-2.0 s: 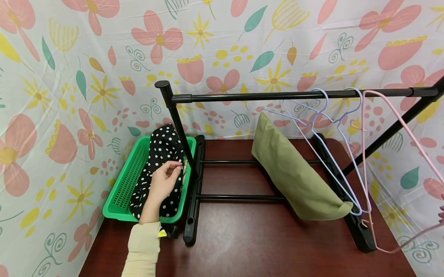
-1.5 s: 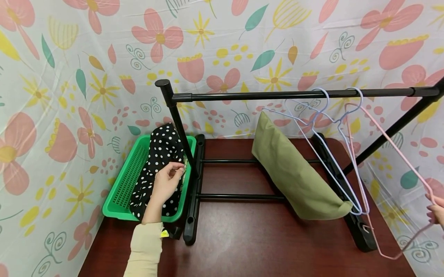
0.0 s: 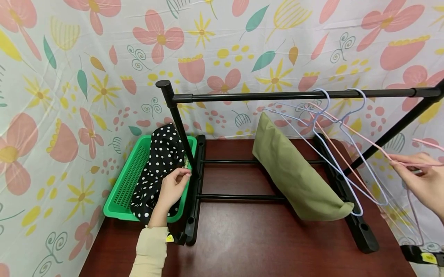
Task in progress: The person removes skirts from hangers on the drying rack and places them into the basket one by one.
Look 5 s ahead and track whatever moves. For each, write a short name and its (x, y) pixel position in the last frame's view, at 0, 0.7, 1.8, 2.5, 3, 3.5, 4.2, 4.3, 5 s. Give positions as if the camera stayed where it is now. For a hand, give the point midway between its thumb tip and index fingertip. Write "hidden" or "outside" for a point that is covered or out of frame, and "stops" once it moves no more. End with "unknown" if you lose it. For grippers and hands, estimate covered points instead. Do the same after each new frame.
pink hanger: (384, 154) (382, 136) (364, 117) (354, 118) (350, 120) stops
left hand: (197, 174) (197, 174) (197, 174) (202, 171) (204, 171) (206, 170) (210, 172) stops
right hand: (398, 156) (395, 138) (378, 119) (366, 119) (360, 120) (358, 122) (354, 122) stops

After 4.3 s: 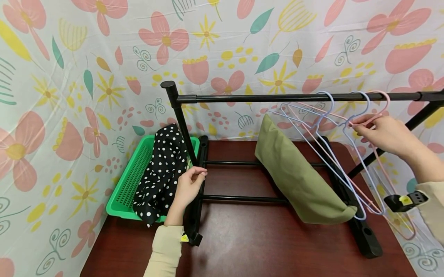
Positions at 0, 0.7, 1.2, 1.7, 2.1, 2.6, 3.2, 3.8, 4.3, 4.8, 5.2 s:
pink hanger: (353, 125) (353, 125) (351, 124) (362, 123) stops
left hand: (213, 173) (212, 173) (211, 173) (213, 171) (217, 170) (220, 170) (223, 171) (226, 173) (230, 175) (234, 176) (236, 176)
right hand: (357, 125) (358, 126) (372, 124) (384, 129) (374, 130) (350, 127) (330, 125) (322, 130) (318, 131) stops

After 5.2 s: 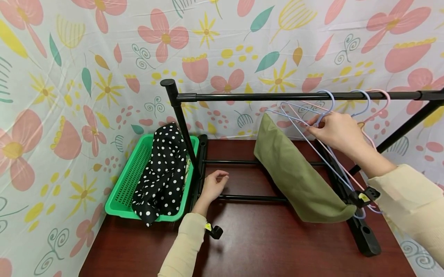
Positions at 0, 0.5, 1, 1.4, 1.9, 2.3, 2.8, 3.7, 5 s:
light blue hanger: (314, 127) (311, 126) (305, 122) (300, 118) (292, 118) (285, 117) stops
olive green skirt: (296, 175) (293, 174) (288, 172) (282, 169) (277, 168) (273, 168) (270, 167) (265, 169) (258, 170)
left hand: (236, 175) (240, 175) (244, 174) (246, 172) (246, 169) (248, 168) (248, 167) (252, 171) (237, 169)
right hand: (316, 128) (315, 130) (310, 127) (304, 122) (293, 122) (296, 122) (294, 121) (285, 121) (292, 122)

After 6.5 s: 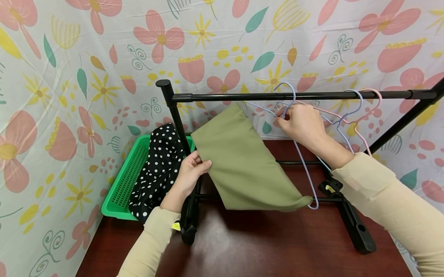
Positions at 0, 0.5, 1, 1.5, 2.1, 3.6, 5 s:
light blue hanger: (282, 118) (284, 117) (286, 116) (288, 113) (290, 112) (290, 114) (295, 116)
olive green skirt: (245, 164) (242, 161) (243, 157) (241, 156) (237, 152) (224, 150) (170, 172)
left hand: (218, 158) (214, 154) (208, 153) (196, 150) (185, 146) (166, 128) (136, 124)
right hand: (290, 123) (291, 121) (297, 120) (299, 118) (302, 117) stops

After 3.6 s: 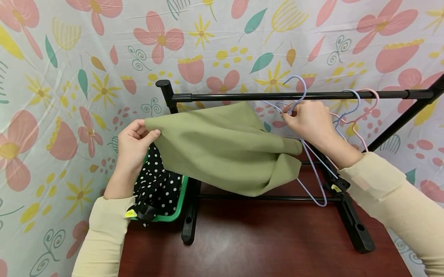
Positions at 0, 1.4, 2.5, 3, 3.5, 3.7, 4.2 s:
light blue hanger: (289, 114) (294, 116) (306, 119) (308, 120) stops
olive green skirt: (223, 149) (170, 171) (143, 173) (132, 173) (133, 172) (132, 170) (130, 164)
left hand: (166, 128) (136, 124) (92, 117) (79, 115) (86, 111) (86, 106) (86, 99)
right hand: (299, 120) (301, 120) (314, 124) (315, 125) (314, 126) stops

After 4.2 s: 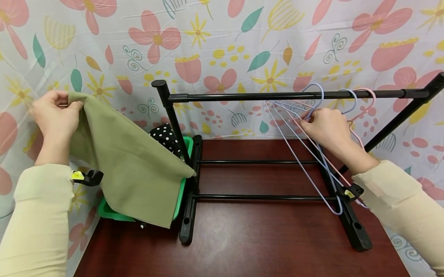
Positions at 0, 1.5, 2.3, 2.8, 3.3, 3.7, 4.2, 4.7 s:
olive green skirt: (128, 163) (144, 175) (151, 182) (154, 182) stops
left hand: (83, 98) (133, 132) (151, 158) (157, 171) (163, 180) (163, 186) (160, 180) (162, 185)

